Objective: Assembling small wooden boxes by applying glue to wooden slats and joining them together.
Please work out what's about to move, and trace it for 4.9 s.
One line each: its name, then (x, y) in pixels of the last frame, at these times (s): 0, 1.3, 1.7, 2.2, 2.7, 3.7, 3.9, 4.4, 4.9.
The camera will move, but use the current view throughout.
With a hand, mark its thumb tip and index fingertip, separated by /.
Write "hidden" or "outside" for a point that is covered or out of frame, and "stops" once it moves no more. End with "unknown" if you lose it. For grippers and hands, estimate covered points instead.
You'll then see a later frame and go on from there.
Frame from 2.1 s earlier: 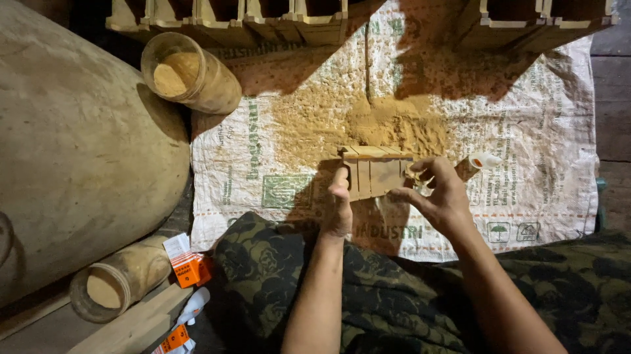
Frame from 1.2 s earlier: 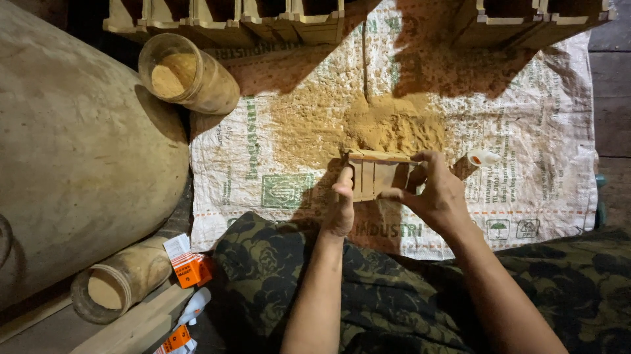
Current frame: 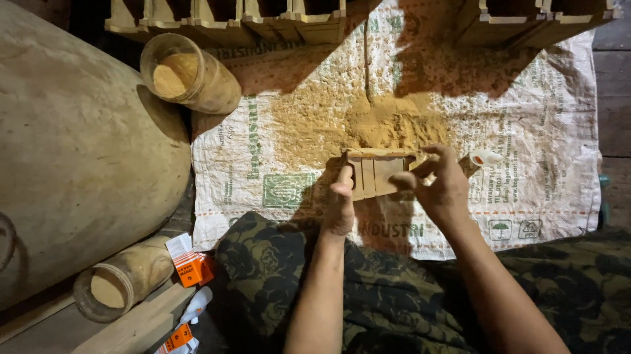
right hand: (396, 175)/(422, 149) (377, 193)/(394, 180) (414, 155)/(422, 161) (421, 178)/(425, 179) (384, 193)/(389, 193) (415, 154)/(423, 154) (426, 175)/(427, 167) (429, 167)/(430, 170) (379, 184)/(392, 182)

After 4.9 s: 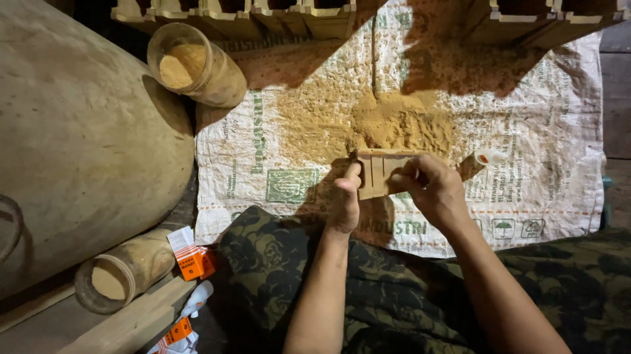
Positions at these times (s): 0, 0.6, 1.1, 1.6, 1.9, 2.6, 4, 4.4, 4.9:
small white glue bottle: (485, 158) (485, 158) (489, 160) (439, 183) (397, 209) (386, 215) stops
left hand: (341, 178)/(361, 163) (328, 185)/(356, 163) (331, 183)/(346, 161) (328, 178)/(355, 157) (320, 170)/(353, 142) (322, 168)/(355, 141) (326, 177)/(353, 154) (327, 178)/(353, 157) (326, 180)/(350, 159)
right hand: (384, 179)/(397, 178) (425, 162)/(436, 172) (474, 158)/(512, 149) (428, 189)/(440, 172) (399, 215)/(402, 202) (393, 215)/(391, 209) (389, 223)/(387, 213) stops

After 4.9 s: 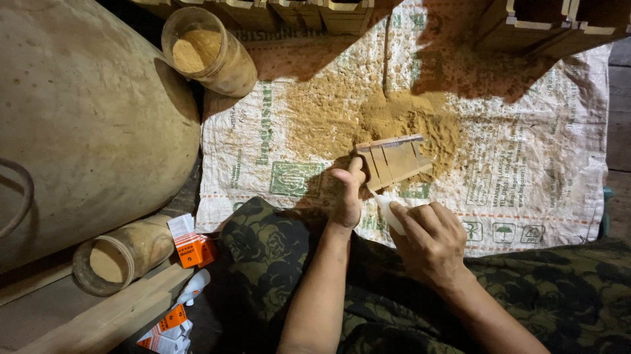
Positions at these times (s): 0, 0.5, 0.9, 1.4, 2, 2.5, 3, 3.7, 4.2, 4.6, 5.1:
small white glue bottle: (391, 213) (395, 213) (390, 215) (391, 214) (400, 211) (406, 207) (413, 206) (424, 201) (431, 197) (438, 194) (450, 191)
left hand: (330, 175)/(355, 157) (332, 166)/(363, 144) (337, 161)/(371, 141) (337, 161)/(371, 142) (333, 167)/(365, 143) (332, 167)/(367, 143) (329, 171)/(360, 151) (328, 177)/(355, 157) (330, 176)/(353, 159) (330, 177)/(353, 162) (320, 181)/(352, 157)
right hand: (398, 218)/(393, 213) (401, 220)/(399, 211) (396, 217)/(391, 210) (398, 220)/(392, 212) (405, 215)/(402, 209) (412, 211)/(408, 204) (415, 209)/(415, 201) (422, 203)/(425, 196) (433, 197)/(434, 192) (436, 195)/(439, 191) (445, 192)/(451, 187)

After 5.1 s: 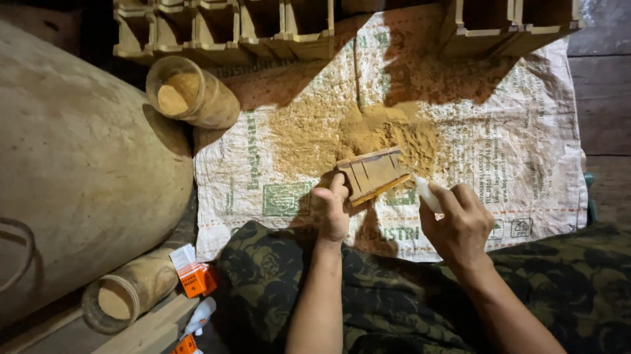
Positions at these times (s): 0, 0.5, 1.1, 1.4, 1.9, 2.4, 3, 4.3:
small grooved wooden box: (373, 175) (335, 166) (293, 164) (323, 169) (364, 182) (387, 180) (356, 166) (360, 170)
small white glue bottle: (428, 194) (475, 168) (470, 169) (474, 169) (471, 168) stops
left hand: (309, 198)/(339, 172) (339, 193)/(331, 164) (287, 175)/(289, 177) (330, 202)/(329, 210) (346, 215)/(344, 202) (369, 219)/(362, 203) (340, 194)/(340, 182) (343, 190)/(350, 192)
right hand: (426, 195)/(429, 190) (460, 172)/(471, 164) (465, 173)/(474, 160) (471, 181)/(474, 160) (474, 175)/(476, 171) (432, 190)/(420, 183) (407, 177)/(407, 163) (395, 190)/(397, 181)

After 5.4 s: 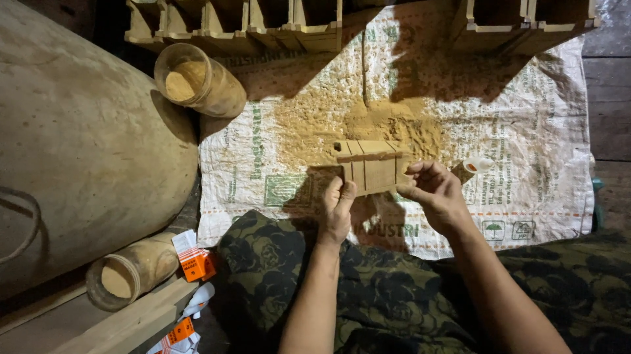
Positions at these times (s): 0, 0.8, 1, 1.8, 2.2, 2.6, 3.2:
left hand: (353, 184)/(361, 186) (337, 180)/(345, 178) (348, 181)/(356, 184) (354, 184)/(362, 182) (338, 180)/(346, 175) (339, 183)/(343, 172) (349, 180)/(336, 173)
right hand: (400, 188)/(411, 169) (414, 176)/(416, 173) (406, 180)/(407, 173) (397, 179)/(410, 165) (412, 177)/(408, 167) (417, 174)/(420, 171) (405, 177)/(411, 170)

